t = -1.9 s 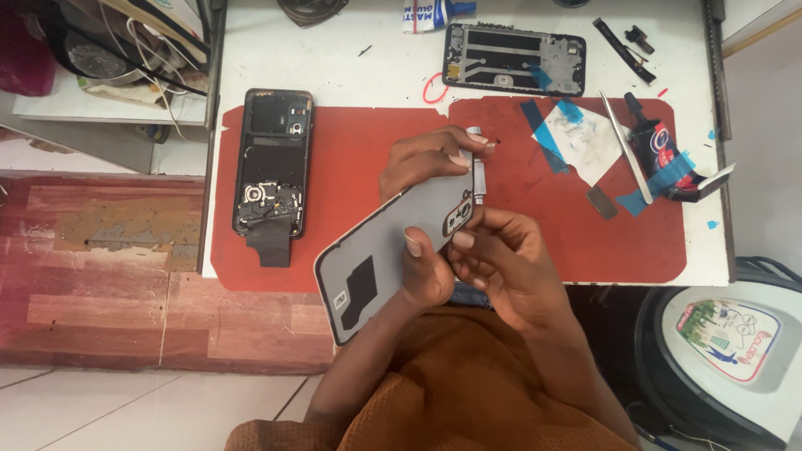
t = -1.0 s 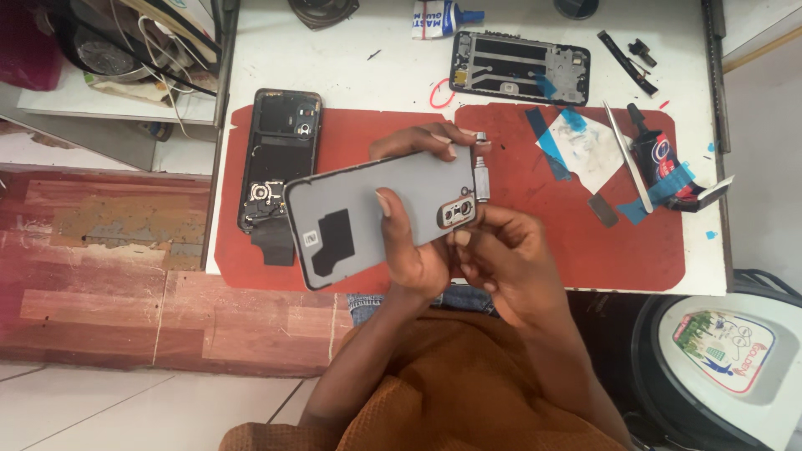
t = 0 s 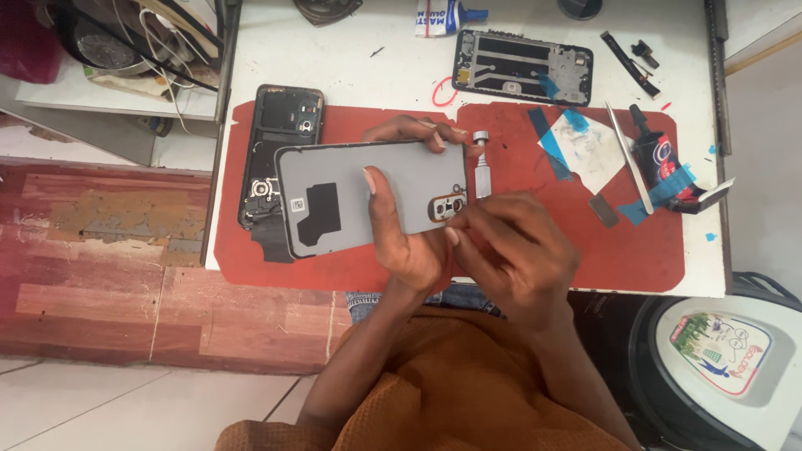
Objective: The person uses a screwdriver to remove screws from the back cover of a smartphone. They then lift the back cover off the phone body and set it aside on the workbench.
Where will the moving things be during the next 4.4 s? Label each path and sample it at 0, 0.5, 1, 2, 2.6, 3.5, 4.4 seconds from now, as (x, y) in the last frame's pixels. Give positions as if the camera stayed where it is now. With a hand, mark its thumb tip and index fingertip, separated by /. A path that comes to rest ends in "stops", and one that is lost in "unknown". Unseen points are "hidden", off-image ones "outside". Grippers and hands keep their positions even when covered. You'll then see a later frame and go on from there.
grey phone back cover: (372, 198) (380, 200) (379, 202) (359, 211) (368, 211) (362, 210) (368, 231)
left hand: (368, 173)/(426, 144) (369, 177)/(428, 146) (360, 182)/(422, 150) (355, 193)/(408, 152) (362, 195)/(422, 154) (357, 190)/(413, 155) (384, 203)/(414, 157)
right hand: (452, 227)/(459, 215) (474, 227)/(480, 210) (502, 223)/(501, 214) (452, 231)/(466, 209) (464, 204)/(470, 191) (480, 234)/(487, 221) (458, 237)/(460, 219)

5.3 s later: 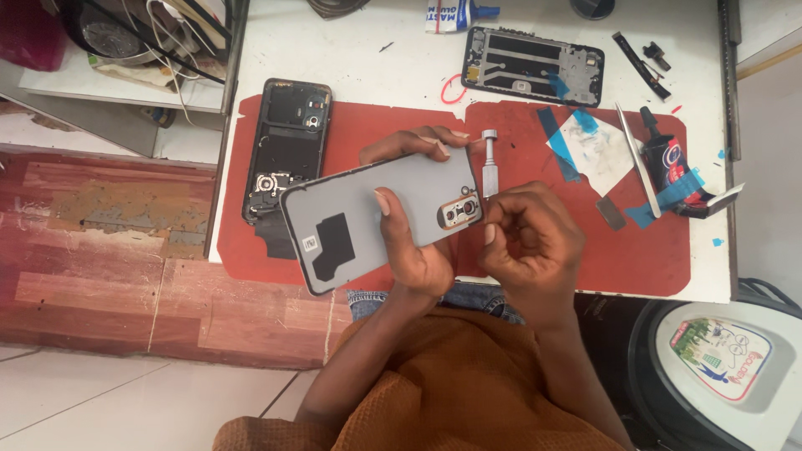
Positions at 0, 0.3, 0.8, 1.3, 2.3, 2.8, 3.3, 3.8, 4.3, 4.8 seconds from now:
grey phone back cover: (382, 218) (379, 210) (369, 209) (367, 208) (355, 200) (359, 203) (379, 178) (383, 176) (378, 176) (388, 171)
left hand: (383, 195)/(424, 156) (372, 188)/(422, 152) (363, 187)/(415, 150) (364, 183)/(416, 150) (343, 179)/(402, 151) (348, 180)/(404, 149) (364, 161)/(412, 142) (371, 157)/(413, 139) (372, 156)/(405, 133) (417, 151)/(414, 129)
right hand: (486, 224)/(491, 215) (510, 219)/(512, 214) (509, 215)/(503, 202) (461, 225)/(467, 214) (522, 206)/(520, 199) (462, 228)/(468, 214) (471, 226)/(467, 210) (487, 220)/(473, 205) (457, 228)/(470, 217) (481, 219)/(475, 210)

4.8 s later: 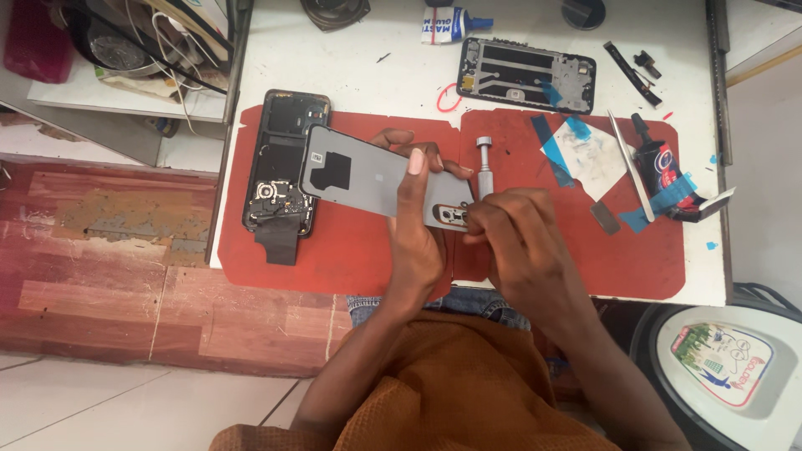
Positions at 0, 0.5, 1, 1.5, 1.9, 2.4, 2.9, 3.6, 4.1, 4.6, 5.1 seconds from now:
grey phone back cover: (386, 179) (389, 180) (374, 185) (373, 183) (380, 179) (382, 180) (382, 185) (362, 205) (376, 244) (391, 255) (384, 253)
left hand: (414, 159)/(411, 137) (409, 158)/(412, 138) (376, 165)/(399, 137) (377, 166)/(403, 140) (386, 160)/(410, 138) (382, 164)/(407, 135) (380, 172)/(414, 141) (360, 197)/(397, 156) (396, 240)/(418, 164) (401, 256)/(439, 181) (397, 256)/(423, 174)
right hand: (478, 226)/(472, 216) (489, 225)/(475, 220) (513, 225)/(500, 222) (465, 240)/(463, 232) (479, 231)/(466, 215) (488, 233)/(464, 220) (490, 236)/(467, 231) (480, 246)/(467, 235) (460, 258)/(449, 261) (462, 261)/(448, 252) (463, 254)/(449, 253)

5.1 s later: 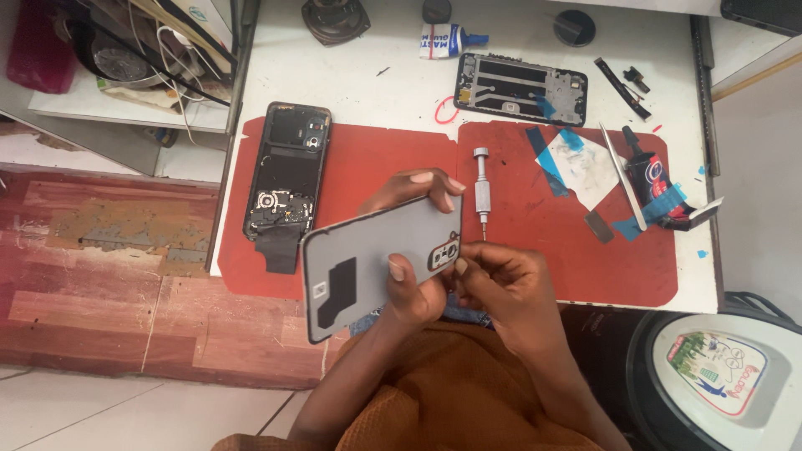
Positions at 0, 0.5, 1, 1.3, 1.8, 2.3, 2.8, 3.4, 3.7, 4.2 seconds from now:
grey phone back cover: (382, 262) (380, 280) (409, 304) (404, 316) (392, 292) (368, 222) (370, 200) (371, 198) (371, 199) (399, 190)
left hand: (395, 264)/(420, 185) (405, 277)/(421, 197) (441, 294)/(479, 217) (439, 315)/(484, 234) (384, 310)/(480, 247) (331, 233)/(424, 189) (327, 195)/(402, 165) (353, 186)/(408, 154) (357, 184)/(409, 156) (395, 172)/(438, 145)
right hand: (460, 263)/(446, 261) (460, 263)/(446, 271) (469, 273)/(460, 280) (471, 282)/(465, 294) (471, 306)/(463, 313) (504, 285)/(497, 290) (678, 250)/(662, 282) (492, 280)/(502, 256) (448, 270)/(454, 252) (464, 268)/(450, 261)

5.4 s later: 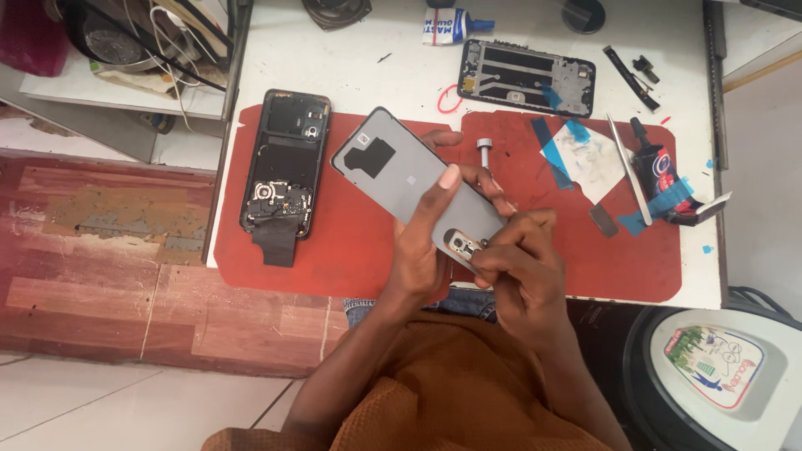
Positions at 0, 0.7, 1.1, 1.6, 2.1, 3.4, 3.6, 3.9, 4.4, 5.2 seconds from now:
grey phone back cover: (419, 188) (417, 183) (416, 177) (398, 178) (414, 210) (401, 200) (391, 188) (394, 179) (394, 183) (403, 184)
left hand: (445, 172)/(458, 143) (436, 158)/(465, 132) (417, 150)/(469, 130) (401, 166)/(453, 138) (442, 225)/(482, 169) (390, 203)/(472, 148) (371, 183)/(463, 138) (368, 163)/(450, 131) (376, 172)/(452, 141) (375, 165)/(463, 143)
right hand: (489, 261)/(474, 263) (483, 264)/(469, 262) (484, 267)/(479, 257) (460, 281)/(459, 276) (458, 285)/(455, 280) (491, 280)/(487, 281) (523, 266)/(517, 270) (497, 270)/(495, 264) (463, 279)/(460, 279) (502, 267)/(497, 264)

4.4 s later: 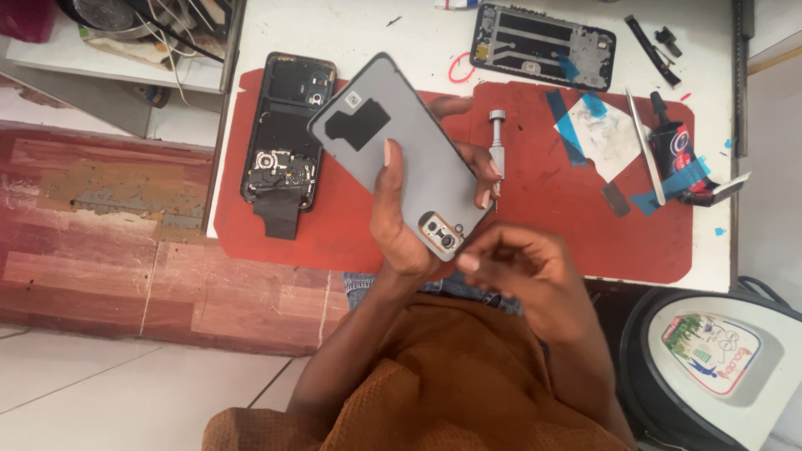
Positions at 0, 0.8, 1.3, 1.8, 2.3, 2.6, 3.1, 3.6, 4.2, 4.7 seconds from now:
grey phone back cover: (401, 157) (410, 157) (416, 158) (405, 154) (405, 151) (409, 150) (417, 151) stops
left hand: (382, 143)/(463, 113) (381, 135)/(475, 114) (383, 132)/(479, 117) (375, 132)/(465, 111) (381, 127)/(465, 110) (388, 128)/(478, 109) (390, 132)/(484, 103) (386, 131)/(473, 108) (396, 133)/(481, 107) (396, 134)/(479, 110)
right hand: (470, 260)/(466, 260) (509, 248)/(505, 245) (540, 233)/(534, 231) (470, 258)/(487, 227) (467, 243)/(474, 226) (465, 237)/(481, 223) (478, 231)/(491, 224) (468, 239)/(471, 226) (472, 231)/(486, 218) (467, 243)/(475, 226)

